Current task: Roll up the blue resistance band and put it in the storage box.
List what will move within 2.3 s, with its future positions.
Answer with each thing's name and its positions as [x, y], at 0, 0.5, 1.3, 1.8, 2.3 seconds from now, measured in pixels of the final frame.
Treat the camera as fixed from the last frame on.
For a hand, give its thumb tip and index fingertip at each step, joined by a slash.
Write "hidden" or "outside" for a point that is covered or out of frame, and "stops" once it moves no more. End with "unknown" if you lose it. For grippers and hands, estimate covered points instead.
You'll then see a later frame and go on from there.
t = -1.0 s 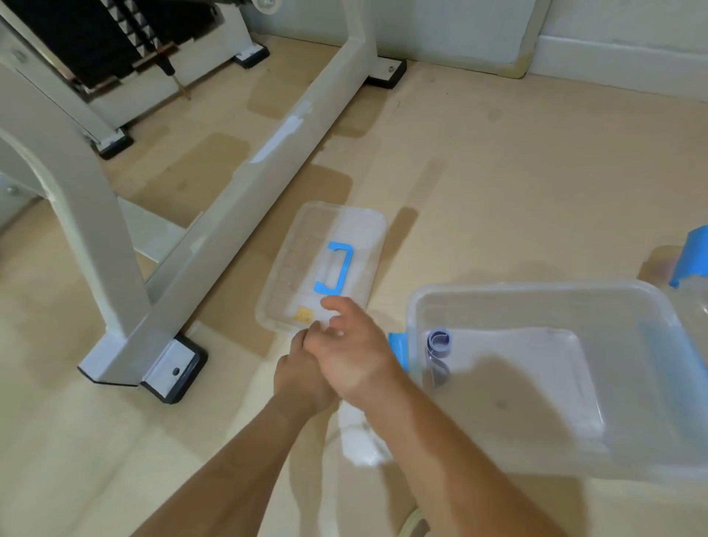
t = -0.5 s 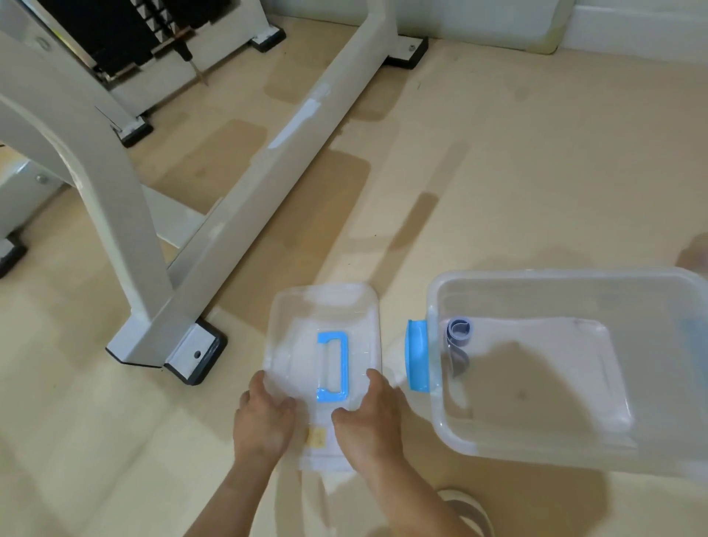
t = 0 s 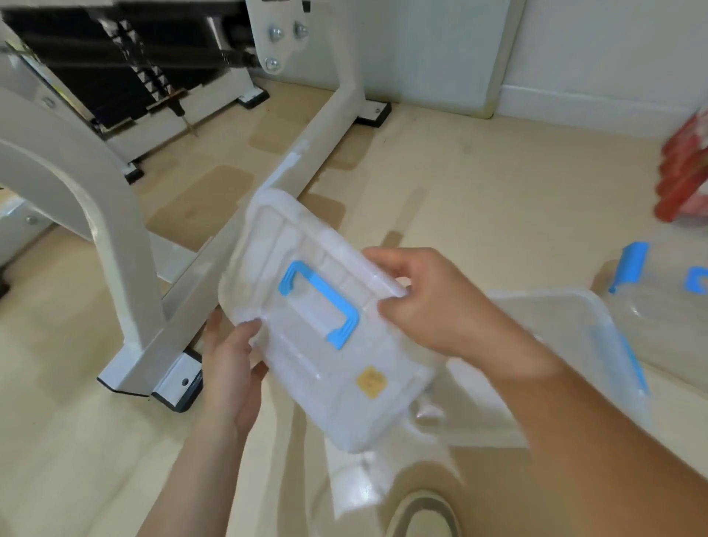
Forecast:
translucent box lid with blue handle: [326, 318] [527, 353] [512, 366] stops
left hand: [259, 324]/[236, 301] [384, 332]/[398, 339] [408, 361]/[408, 366] [412, 363]/[395, 359] [404, 371]/[396, 354]
right hand: [388, 301]/[352, 267] [640, 320]/[636, 272] [613, 342]/[612, 315] [603, 339]/[605, 358] [625, 363]/[616, 367]

